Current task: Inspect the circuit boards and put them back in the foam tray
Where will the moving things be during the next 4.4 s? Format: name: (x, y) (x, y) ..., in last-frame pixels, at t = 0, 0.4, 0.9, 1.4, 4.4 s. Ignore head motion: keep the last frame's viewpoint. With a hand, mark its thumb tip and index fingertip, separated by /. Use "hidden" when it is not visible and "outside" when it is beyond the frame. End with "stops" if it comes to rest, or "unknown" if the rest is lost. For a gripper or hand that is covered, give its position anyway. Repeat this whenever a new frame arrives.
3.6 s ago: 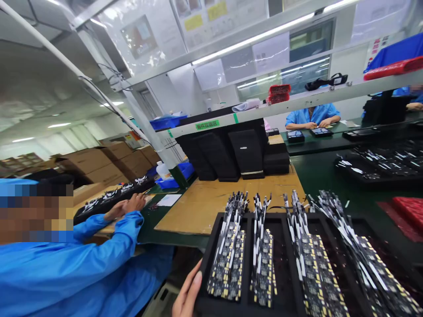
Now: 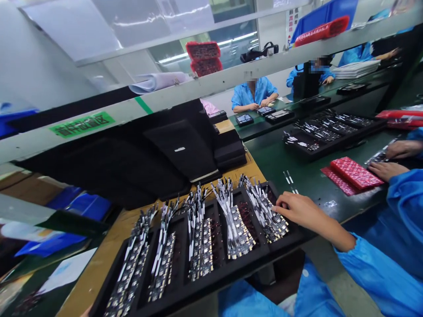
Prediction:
circuit board strip with wires: (274, 218) (273, 218) (274, 218) hidden (285, 183)
right hand: (272, 210)/(277, 212) (263, 209)/(276, 211) (264, 213)/(281, 214) unknown

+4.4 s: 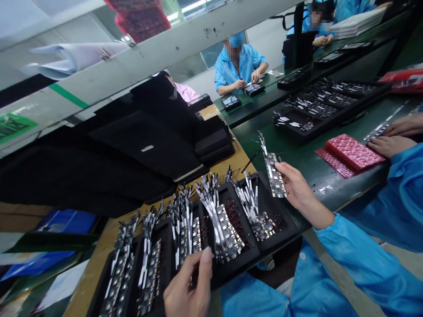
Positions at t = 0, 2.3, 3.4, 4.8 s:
circuit board strip with wires: (275, 175) (272, 187) (263, 203) (259, 206)
left hand: (206, 257)/(211, 259) (236, 235)/(239, 231) (253, 234)/(254, 224) (254, 232)/(253, 231)
right hand: (272, 163)/(275, 171) (258, 175)/(271, 180) (254, 200)/(267, 198) (251, 229)/(249, 215)

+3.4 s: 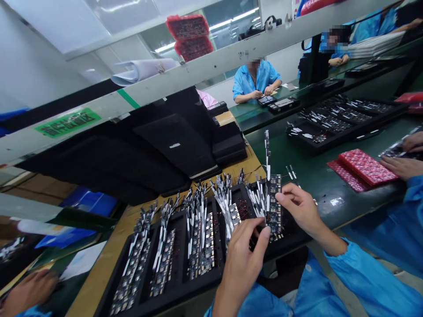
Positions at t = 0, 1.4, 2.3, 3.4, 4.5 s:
circuit board strip with wires: (275, 204) (271, 208) (286, 186) (281, 192) (278, 194)
left hand: (265, 232)/(266, 223) (266, 231)/(264, 230) (244, 225)/(250, 222) (246, 223)/(252, 226) (246, 224)/(252, 226)
right hand: (267, 201)/(279, 202) (262, 228)/(260, 215) (275, 193)/(279, 193) (271, 200)/(275, 199) (267, 207)/(269, 202)

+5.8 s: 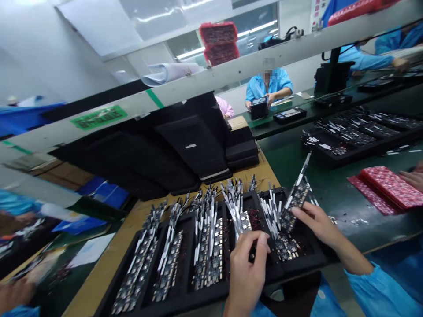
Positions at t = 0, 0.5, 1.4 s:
circuit board strip with wires: (295, 206) (288, 218) (282, 231)
left hand: (263, 239)/(268, 242) (266, 245)/(271, 247) (221, 267)/(225, 261)
right hand: (287, 210)/(288, 214) (292, 239)/(289, 228) (286, 238)/(281, 219)

